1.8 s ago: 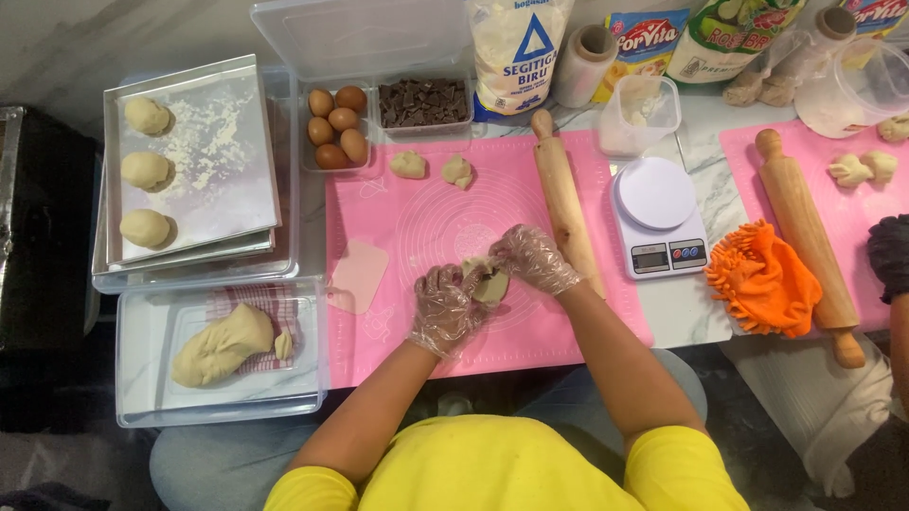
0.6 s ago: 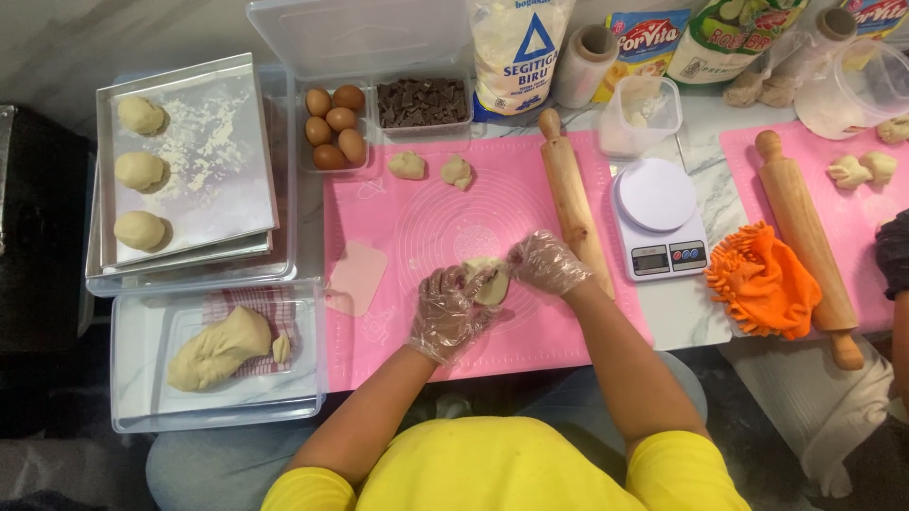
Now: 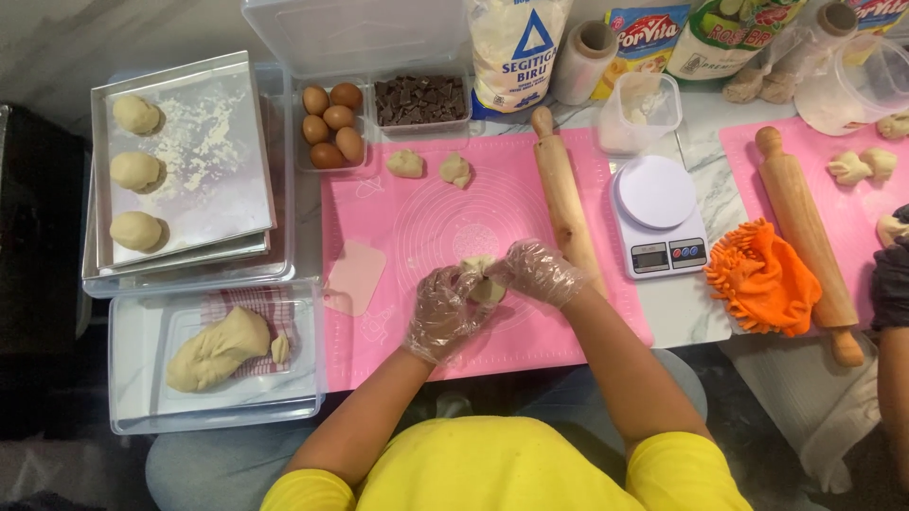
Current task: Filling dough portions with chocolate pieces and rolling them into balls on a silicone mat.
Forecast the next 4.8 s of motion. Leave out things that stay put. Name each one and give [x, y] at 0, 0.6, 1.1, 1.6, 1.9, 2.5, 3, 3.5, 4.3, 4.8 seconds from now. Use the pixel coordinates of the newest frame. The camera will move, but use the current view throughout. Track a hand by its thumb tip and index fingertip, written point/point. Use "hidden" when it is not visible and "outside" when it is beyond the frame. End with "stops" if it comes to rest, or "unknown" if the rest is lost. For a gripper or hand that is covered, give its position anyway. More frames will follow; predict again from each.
right hand: [487, 272]/[516, 249] [512, 282]/[519, 284] [495, 274]/[498, 279] [501, 281]/[514, 288] [494, 291]/[505, 292] [497, 261]/[498, 256] [498, 283]/[489, 276] [505, 275]/[507, 262] [502, 267]/[507, 250] [475, 311]/[472, 284]

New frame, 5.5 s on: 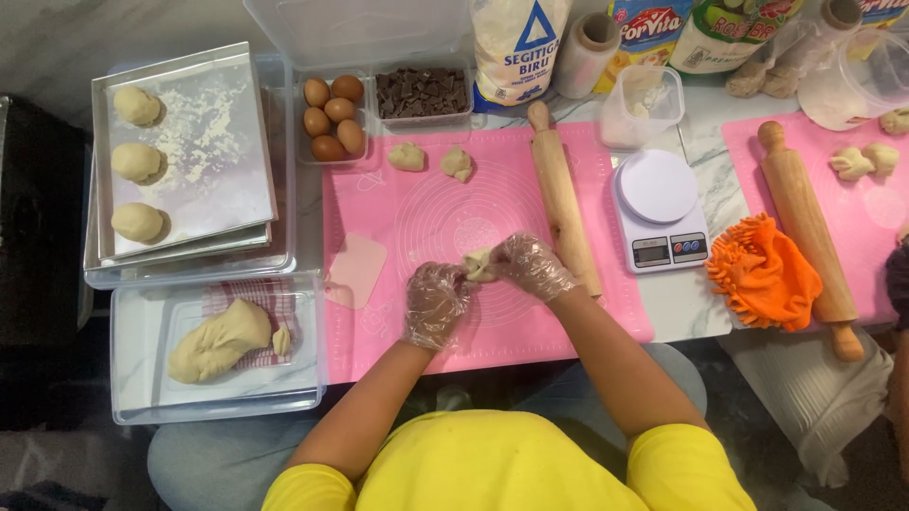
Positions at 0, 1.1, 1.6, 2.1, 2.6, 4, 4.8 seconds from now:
chocolate-filled dough ball: [479, 265] [481, 261] [483, 264] [484, 262] [490, 264] [489, 264] [505, 250]
left hand: [472, 280]/[469, 272] [469, 265]/[464, 248] [474, 276]/[475, 267] [492, 273]/[483, 265] [491, 269]/[484, 258] [481, 305]/[476, 298] [462, 272]/[456, 247]
right hand: [495, 272]/[493, 274] [488, 267]/[483, 260] [493, 259]/[493, 262] [497, 269]/[488, 263] [516, 238]/[508, 218] [470, 274]/[477, 229] [513, 222]/[500, 225]

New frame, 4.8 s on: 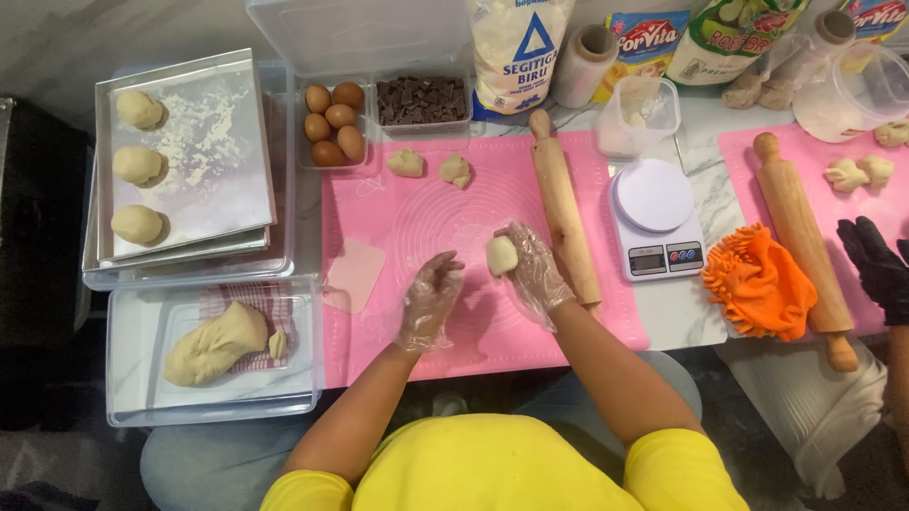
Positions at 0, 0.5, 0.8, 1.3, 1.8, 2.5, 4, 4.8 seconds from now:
chocolate-filled dough ball: [501, 255] [487, 278] [484, 276] [482, 266] [490, 270] [480, 262] [477, 270] [475, 275]
left hand: [458, 277]/[453, 252] [490, 302]/[474, 253] [483, 299]/[467, 255] [468, 286]/[458, 249] [474, 285]/[470, 251] [471, 280]/[461, 240] [471, 291]/[460, 254] [467, 288]/[459, 260]
right hand: [510, 227]/[497, 231] [497, 246]/[484, 246] [494, 242]/[483, 245] [481, 298]/[479, 231] [490, 283]/[491, 237] [482, 273]/[485, 231] [485, 293]/[481, 241] [480, 298]/[477, 245]

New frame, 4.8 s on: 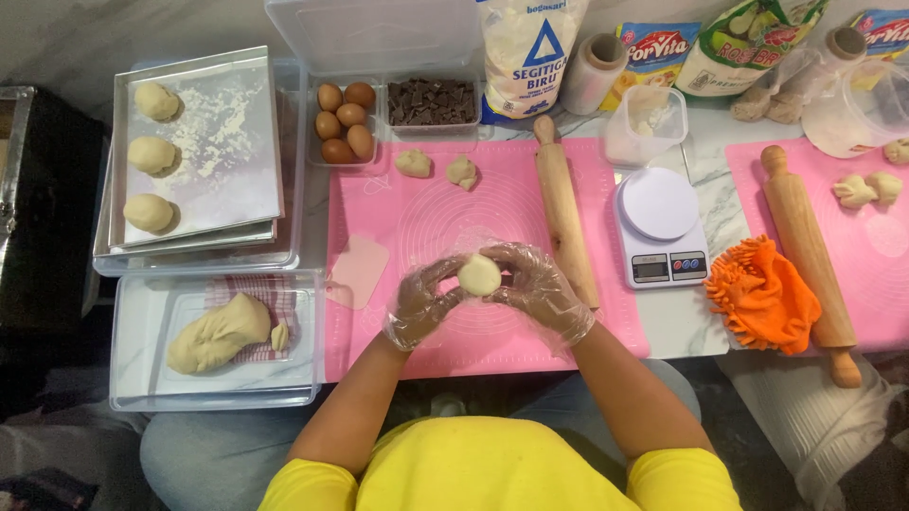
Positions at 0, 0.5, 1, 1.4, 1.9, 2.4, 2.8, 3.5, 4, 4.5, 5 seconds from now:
chocolate-filled dough ball: [479, 275] [483, 274] [483, 273] [480, 269] [478, 267] [475, 277] [472, 282] [476, 285] [472, 294] stops
left hand: [471, 288]/[464, 261] [473, 293]/[466, 262] [472, 285]/[471, 259] [471, 283]/[460, 256] [479, 261]/[477, 242] [447, 261]/[474, 257] [451, 263]/[472, 266] [461, 262]/[481, 274] [462, 273]/[470, 284] [470, 261]/[478, 268] [478, 275]/[484, 271]
right hand: [483, 298]/[482, 246] [484, 293]/[491, 244] [484, 289]/[489, 240] [486, 289]/[491, 239] [467, 297]/[480, 245] [463, 304]/[469, 261] [458, 306]/[465, 254] [457, 320]/[463, 266] [453, 325]/[455, 269] [458, 329]/[459, 263] [448, 329]/[457, 265]

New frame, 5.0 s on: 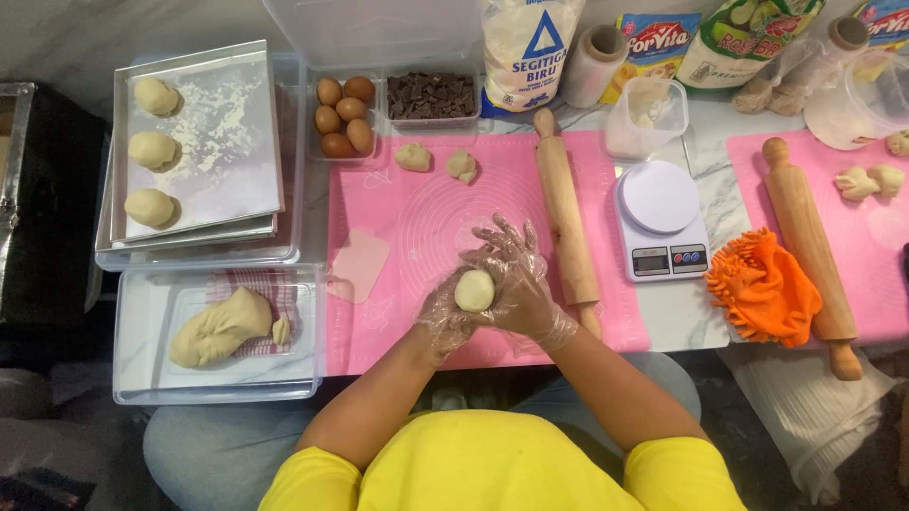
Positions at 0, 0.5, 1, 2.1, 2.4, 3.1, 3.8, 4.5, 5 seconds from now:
left hand: [481, 269]/[486, 265] [472, 250]/[492, 248] [467, 263]/[492, 266] [466, 252]/[487, 262] [454, 259]/[475, 266] [448, 244]/[481, 256] [463, 244]/[493, 252] [456, 250]/[481, 247] [443, 245]/[484, 244]
right hand: [451, 323]/[460, 259] [457, 304]/[457, 260] [453, 322]/[460, 269] [449, 306]/[462, 273] [451, 300]/[460, 272] [460, 325]/[458, 273] [453, 326]/[461, 259] [504, 310]/[476, 235] [485, 289]/[494, 220]

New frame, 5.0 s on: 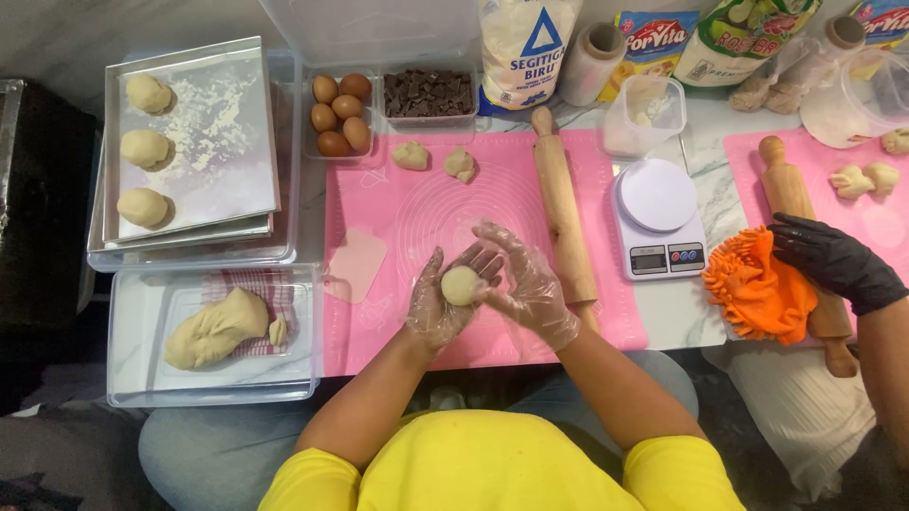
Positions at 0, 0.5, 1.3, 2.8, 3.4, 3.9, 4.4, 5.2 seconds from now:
chocolate-filled dough ball: [460, 285] [458, 279] [471, 268] [205, 122] [214, 67] stops
left hand: [439, 243]/[481, 242] [424, 241]/[458, 228] [468, 293]/[458, 244] [239, 134]/[194, 104] [242, 81]/[198, 65] [249, 67]/[196, 42] [243, 43]/[192, 40] [403, 298]/[392, 269]
right hand: [481, 287]/[490, 217] [453, 296]/[461, 247] [469, 291]/[478, 234] [480, 263]/[484, 228] [483, 254]/[484, 222] [482, 253]/[483, 222] [484, 251]/[484, 223] [519, 219]/[520, 201]

